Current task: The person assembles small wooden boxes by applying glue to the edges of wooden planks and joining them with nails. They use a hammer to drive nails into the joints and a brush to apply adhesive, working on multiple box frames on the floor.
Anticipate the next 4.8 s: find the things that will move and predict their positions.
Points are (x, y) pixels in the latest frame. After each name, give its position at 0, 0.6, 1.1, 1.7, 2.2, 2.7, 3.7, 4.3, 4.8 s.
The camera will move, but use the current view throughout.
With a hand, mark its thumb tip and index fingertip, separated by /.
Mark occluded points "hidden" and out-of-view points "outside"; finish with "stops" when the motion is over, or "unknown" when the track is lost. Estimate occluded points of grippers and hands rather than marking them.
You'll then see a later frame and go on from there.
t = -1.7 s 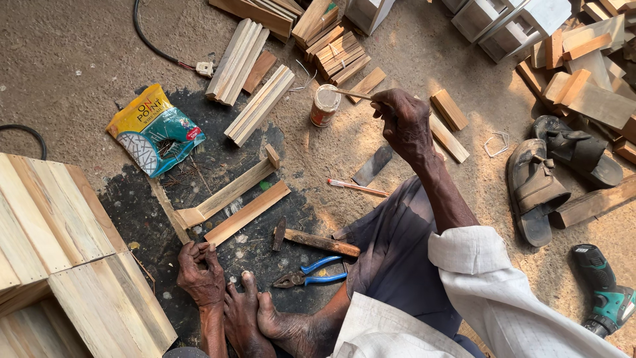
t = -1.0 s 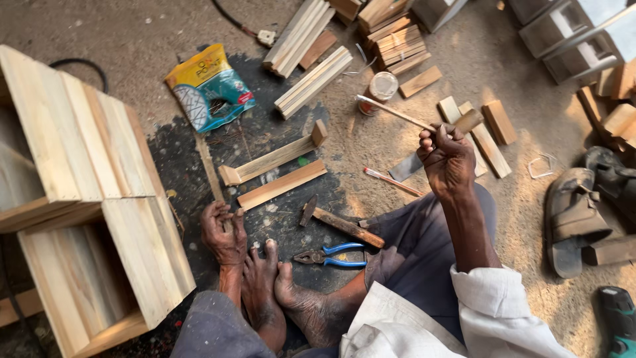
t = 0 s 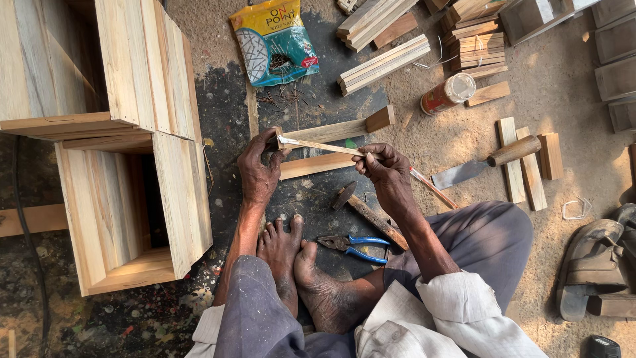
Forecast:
thin wooden glue stick: (324, 147) (322, 152) (330, 152) (404, 131) (409, 136) (410, 136) (409, 140) (410, 125) (445, 91)
left hand: (288, 146)/(277, 124) (282, 144)/(277, 121) (278, 144)/(271, 124) (268, 143)/(261, 126) (271, 143)/(263, 128) (268, 142)/(260, 127) (269, 143)/(262, 132) (267, 141)/(264, 131) (255, 143)/(252, 128)
right hand: (366, 149)/(358, 145) (362, 148)/(354, 146) (374, 150)/(366, 147) (440, 143)/(436, 136) (445, 150)/(439, 143) (448, 147)/(442, 140) (446, 152)/(441, 144) (443, 140)/(440, 133) (468, 116)/(470, 103)

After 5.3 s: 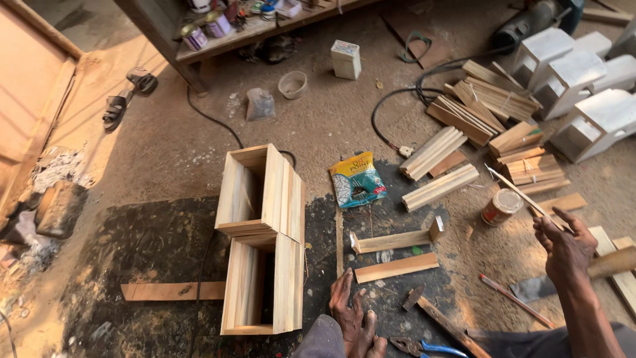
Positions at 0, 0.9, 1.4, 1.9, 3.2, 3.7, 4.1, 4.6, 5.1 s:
thin wooden glue stick: (524, 197) (541, 179) (542, 178) (521, 203) (511, 200) (520, 194) stops
narrow orange-brown wooden plank: (396, 267) (396, 267) (396, 267) (396, 267) (396, 267) (396, 267) (391, 264) (377, 230) (389, 225)
left hand: (370, 295)/(349, 265) (384, 260)/(367, 238) (381, 270)/(364, 248) (381, 283)/(364, 259) (343, 279)/(332, 261) (353, 282)/(352, 262) (358, 274)/(364, 254) (314, 242)/(322, 227) (319, 240)/(329, 219)
right hand: (544, 213)/(552, 200) (565, 174)/(558, 166) (565, 174)/(552, 176) (545, 203)/(537, 198) (516, 215)/(513, 207) (512, 238)/(504, 244) (466, 248)/(465, 249) (425, 248)/(429, 246) (418, 249)/(423, 248)

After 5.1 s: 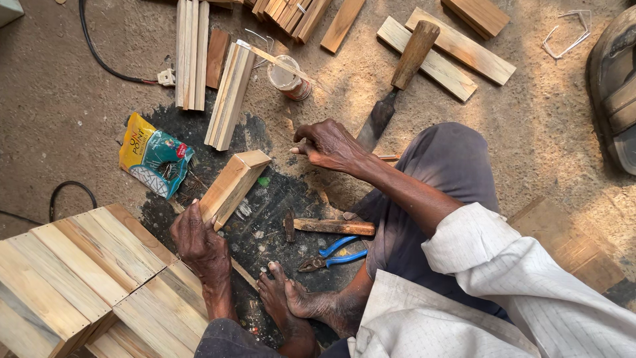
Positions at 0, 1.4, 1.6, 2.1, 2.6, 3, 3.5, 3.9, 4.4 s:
small wooden frame with two short ends: (238, 192) (243, 182) (245, 179) (248, 180) (245, 180) (225, 217) (219, 226) (216, 230) (216, 230)
narrow orange-brown wooden plank: (221, 189) (214, 194) (215, 193) (217, 190) (217, 189) (213, 193) (207, 205) stops
left hand: (210, 219)/(194, 200) (250, 184)/(229, 167) (249, 184)/(229, 167) (249, 182)/(228, 166) (250, 182)/(227, 167) (260, 178)/(238, 158) (278, 165)/(259, 146) (284, 161)/(263, 142) (288, 159)/(264, 142)
right hand: (291, 151)/(297, 142) (257, 180)/(237, 164) (256, 182)/(236, 165) (255, 183)/(235, 166) (255, 183)/(234, 164) (277, 172)/(248, 150) (291, 165)/(265, 140) (294, 161)/(269, 135) (311, 165)/(278, 144)

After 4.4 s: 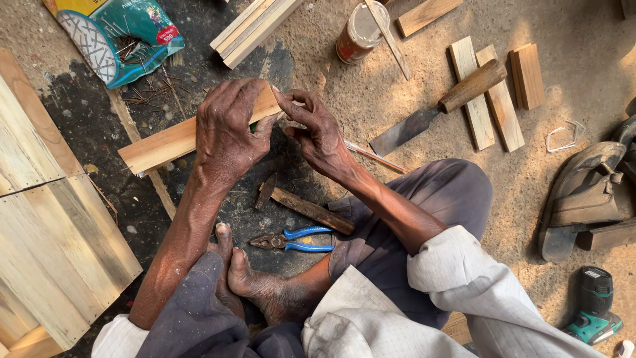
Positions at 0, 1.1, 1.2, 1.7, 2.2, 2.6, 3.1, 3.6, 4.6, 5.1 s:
small wooden frame with two short ends: (169, 162) (173, 158) (172, 159) (166, 159) (173, 157) (173, 158) (184, 152) (195, 143) hidden hidden
narrow orange-brown wooden plank: (194, 134) (186, 133) (185, 134) (181, 133) (186, 132) (188, 132) (197, 127) (211, 118) (215, 128) (215, 129)
wooden-handled hammer: (304, 207) (304, 207) (304, 207) (304, 207) (304, 207) (304, 207) (291, 201) (310, 193) (320, 177) (320, 177)
left hand: (276, 115)/(262, 83) (268, 115)/(257, 80) (268, 115)/(258, 79) (266, 115)/(254, 78) (274, 112)/(259, 78) (279, 112)/(260, 80) (282, 106)/(266, 79) (294, 99)/(277, 71) (294, 105)/(278, 75) (292, 107)/(277, 74)
right hand: (290, 133)/(272, 94) (280, 110)/(261, 83) (280, 110)/(261, 84) (271, 114)/(257, 80) (268, 114)/(262, 77) (285, 120)/(269, 89) (291, 176)/(291, 153) (325, 202)/(319, 178) (292, 108)/(277, 77) (288, 106)/(276, 75)

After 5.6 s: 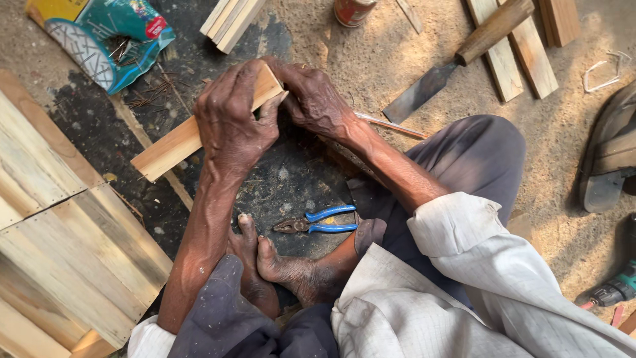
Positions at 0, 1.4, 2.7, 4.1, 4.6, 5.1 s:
narrow orange-brown wooden plank: (201, 129) (203, 121) (212, 117) (210, 124) (211, 119) (214, 119)
wooden-handled hammer: (333, 151) (335, 138) (345, 102) (331, 111) (336, 110) (325, 107)
right hand: (276, 91)/(258, 49) (341, 133)/(333, 87) (347, 108)/(353, 76) (331, 104)/(316, 82) (329, 105)/(319, 76) (326, 101)/(316, 73)

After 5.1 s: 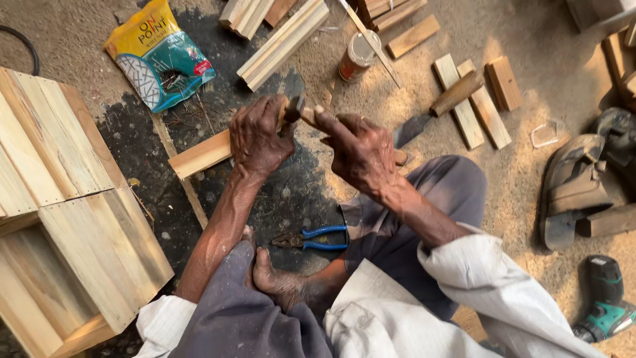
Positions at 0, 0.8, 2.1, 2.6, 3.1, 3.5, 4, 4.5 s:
small wooden frame with two short ends: hidden hidden (234, 139) (234, 139) (228, 148) (217, 135) (252, 164) (250, 178)
narrow orange-brown wooden plank: (228, 143) (229, 143) (231, 124) (231, 124) (225, 143) (189, 174) (215, 175) (198, 184)
wooden-handled hammer: (328, 126) (329, 126) (345, 168) (329, 169) (346, 182) stops
left hand: (292, 122)/(282, 98) (295, 117)/(283, 103) (305, 121)/(291, 89) (232, 176)/(226, 163) (184, 163)/(185, 149) (170, 152)/(177, 143) (238, 173)/(233, 150) (267, 177)/(254, 143)
right hand: (326, 134)/(320, 109) (329, 136)/(319, 113) (346, 178)/(347, 141) (311, 159)/(312, 124) (269, 139)/(264, 105) (269, 199)/(259, 155) (254, 177)/(252, 121) (242, 170)/(256, 148)

